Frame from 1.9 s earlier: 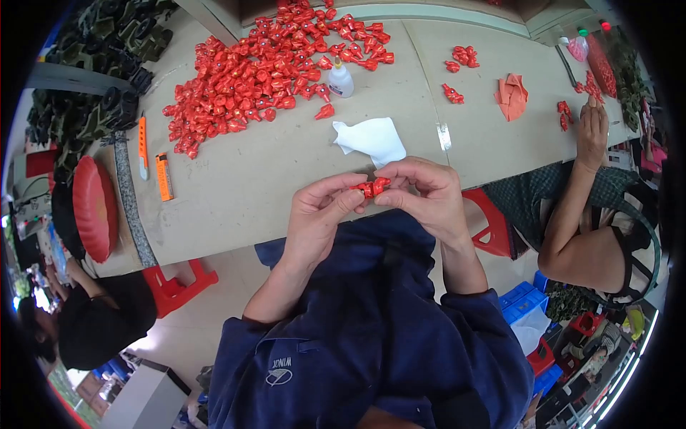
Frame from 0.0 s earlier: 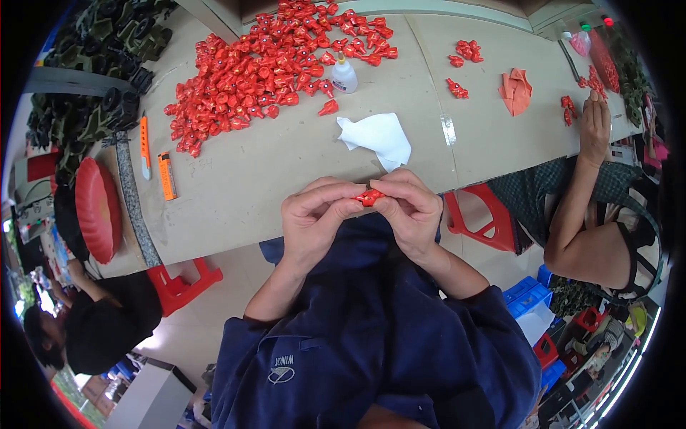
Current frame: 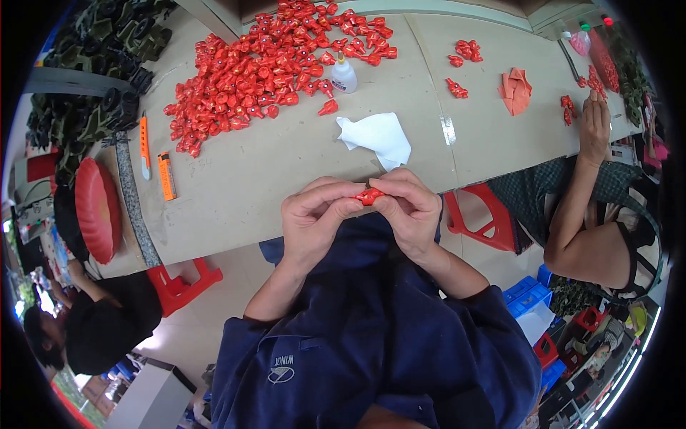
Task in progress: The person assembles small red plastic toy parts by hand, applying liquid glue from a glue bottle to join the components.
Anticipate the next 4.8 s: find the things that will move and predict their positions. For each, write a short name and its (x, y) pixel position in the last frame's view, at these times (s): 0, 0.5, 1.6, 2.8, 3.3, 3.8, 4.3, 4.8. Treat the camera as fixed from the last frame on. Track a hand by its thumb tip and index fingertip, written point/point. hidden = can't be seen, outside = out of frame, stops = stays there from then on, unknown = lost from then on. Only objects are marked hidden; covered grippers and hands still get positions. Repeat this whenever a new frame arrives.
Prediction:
red plastic toy assembly: (369, 196) (364, 193) (369, 241) (357, 215) (354, 205) stops
left hand: (356, 202)/(361, 189) (350, 200)/(355, 184) (357, 246)/(359, 235) (347, 221)/(344, 208) (347, 214)/(340, 199) stops
right hand: (371, 203)/(373, 183) (370, 199)/(367, 178) (367, 244)/(373, 235) (363, 223)/(365, 203) (366, 208)/(360, 188) stops

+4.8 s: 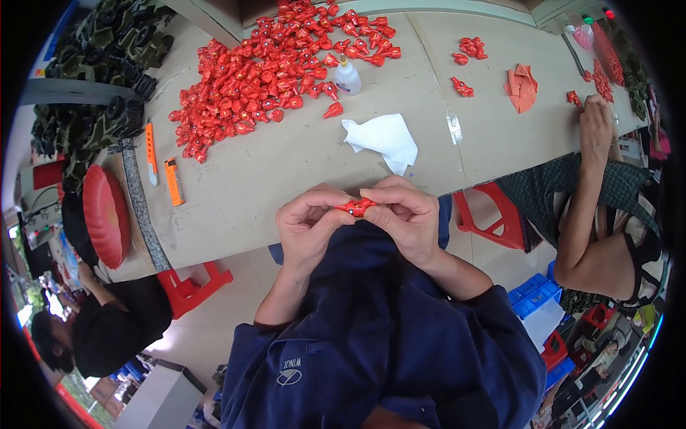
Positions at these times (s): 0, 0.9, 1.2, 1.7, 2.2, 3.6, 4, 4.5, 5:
translucent glue bottle with yellow nozzle: (347, 78) (347, 78) (347, 78) (347, 78) (371, 97) (408, 179) stops
red plastic toy assembly: (358, 207) (363, 203) (381, 186) (431, 97) stops
red cone-shaped plastic toy part: (333, 109) (333, 109) (333, 109) (322, 112) (318, 171) (338, 173) (341, 173) (337, 170) (332, 170)
left hand: (351, 214)/(346, 201) (346, 208)/(351, 203) (357, 196)/(355, 179) (324, 123)/(321, 107) (309, 176)/(322, 158) (322, 171)/(340, 160) (322, 170)/(342, 159) (320, 169)/(340, 158) (316, 168)/(336, 157)
right hand: (370, 213)/(366, 191) (375, 211)/(377, 197) (397, 189)/(400, 176) (444, 105)/(452, 91) (368, 111)/(369, 90) (399, 185)/(396, 167) (404, 187)/(398, 170) stops

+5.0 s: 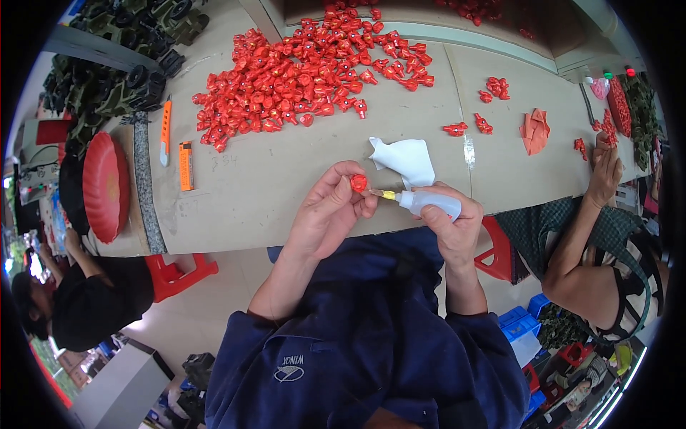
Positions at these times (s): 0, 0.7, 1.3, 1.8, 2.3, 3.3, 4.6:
translucent glue bottle with yellow nozzle: (430, 204) (434, 199) (433, 201) (433, 203) (436, 199) (353, 140) (342, 135)
red cone-shaped plastic toy part: (358, 183) (363, 185) (367, 188) (369, 187) (369, 186) (331, 184) (360, 191)
left hand: (341, 178)/(361, 171) (347, 181)/(365, 175) (352, 183)/(369, 177) (352, 181)/(370, 175) (353, 182)/(370, 176) (316, 183)/(334, 178) (348, 192)/(357, 182)
right hand: (422, 208)/(417, 192) (423, 204)/(422, 190) (423, 205)/(421, 189) (422, 209)/(420, 190) (425, 204)/(425, 187) (345, 153)/(351, 126) (406, 160)/(404, 158)

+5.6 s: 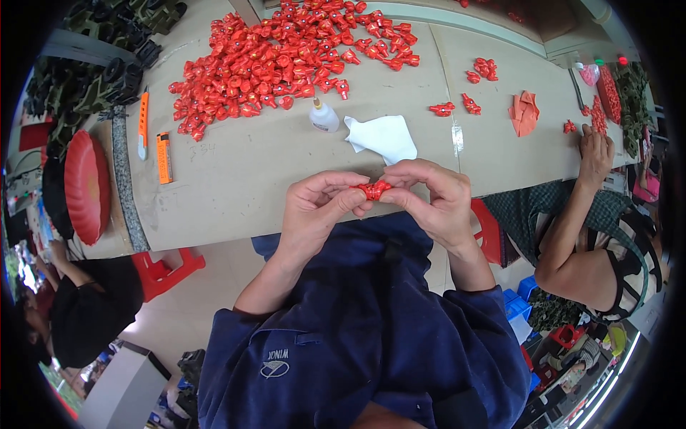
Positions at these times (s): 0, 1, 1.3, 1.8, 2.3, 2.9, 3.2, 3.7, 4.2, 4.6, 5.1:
red cone-shaped plastic toy part: (366, 191) (365, 193) (364, 193) (367, 211) (367, 213) (369, 227) (371, 244) (370, 239) (367, 223) (364, 204) (345, 186)
small red plastic toy part: (381, 188) (377, 190) (375, 191) (378, 209) (377, 211) (378, 226) (381, 243) (379, 239) (376, 223) (373, 209) (362, 183)
left hand: (356, 191)/(364, 179) (359, 196)/(363, 182) (357, 195)/(361, 182) (367, 216)/(366, 201) (367, 219)/(364, 204) (368, 233)/(366, 214) (372, 257)/(370, 234) (371, 250)/(369, 228) (365, 230)/(363, 215) (362, 211)/(362, 207) (343, 192)/(342, 176)
right hand: (390, 192)/(389, 177) (384, 195)/(386, 182) (383, 196)/(385, 184) (384, 214)/(389, 200) (384, 213)/(389, 200) (386, 224)/(391, 212) (392, 243)/(393, 232) (387, 238)/(390, 229) (388, 225)/(391, 213) (382, 219)/(389, 203) (390, 191)/(395, 174)

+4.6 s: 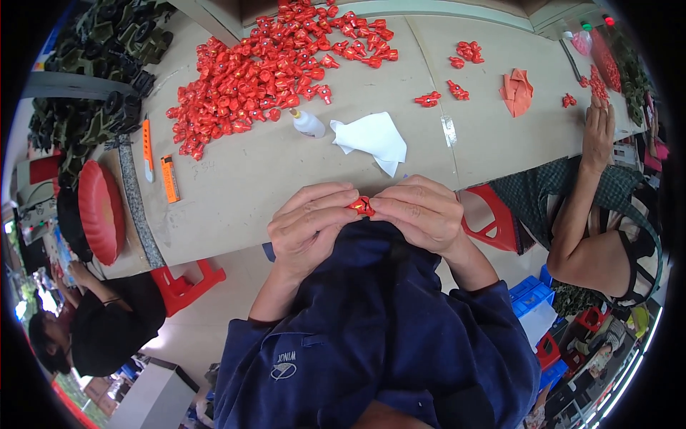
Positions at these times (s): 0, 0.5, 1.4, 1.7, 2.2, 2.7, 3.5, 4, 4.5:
translucent glue bottle with yellow nozzle: (309, 124) (309, 124) (309, 124) (310, 114) (392, 171) (406, 188) stops
red cone-shaped plastic toy part: (357, 205) (339, 188) (439, 89) stops
small red plastic toy part: (368, 208) (355, 184) (446, 96) stops
red cone-shaped plastic toy part: (273, 114) (273, 114) (270, 111) (268, 119) (320, 172) (324, 180) (330, 180) (327, 176) (326, 174)
left hand: (354, 211)/(352, 208) (336, 195)/(333, 180) (274, 117)/(270, 102) (273, 125)/(266, 110) (313, 180)/(320, 161) (316, 179)/(328, 165) (320, 179)/(335, 165) (318, 176)/(332, 162) (317, 174)/(332, 160)
right hand: (376, 218)/(378, 201) (381, 188)/(383, 171) (325, 137)/(328, 95) (311, 133)/(311, 98) (376, 179)/(381, 148) (387, 198)/(390, 170) stops

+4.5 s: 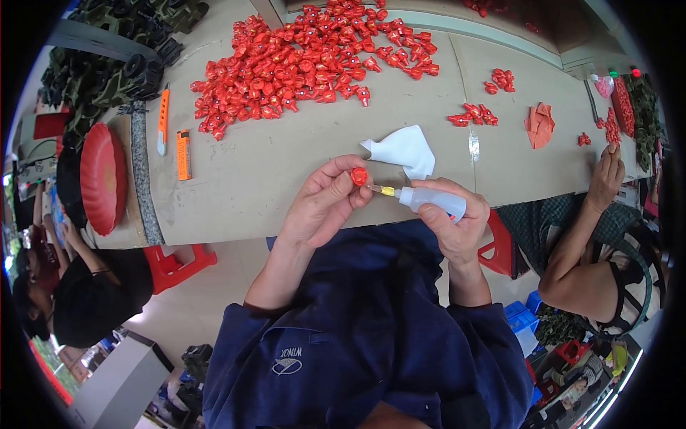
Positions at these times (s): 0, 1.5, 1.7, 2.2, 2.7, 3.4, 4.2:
translucent glue bottle with yellow nozzle: (433, 202) (436, 197) (435, 196) (443, 186) (356, 115) (348, 113) (348, 113)
red cone-shaped plastic toy part: (358, 176) (368, 180) (368, 180) (363, 175) (349, 182) (341, 183) (378, 197)
small red plastic toy part: hidden hidden hidden hidden hidden (485, 17) (393, 194)
left hand: (346, 174)/(363, 162) (353, 176)/(371, 165) (353, 176)/(372, 165) (349, 173)/(365, 162) (335, 182)/(349, 172) (327, 183)/(341, 174) (369, 195)/(378, 183)
right hand: (417, 209)/(419, 184) (418, 203)/(424, 177) (417, 203)/(423, 178) (427, 193)/(434, 167) (350, 129)/(352, 100) (481, 19)/(490, 18) (391, 211)/(399, 181)

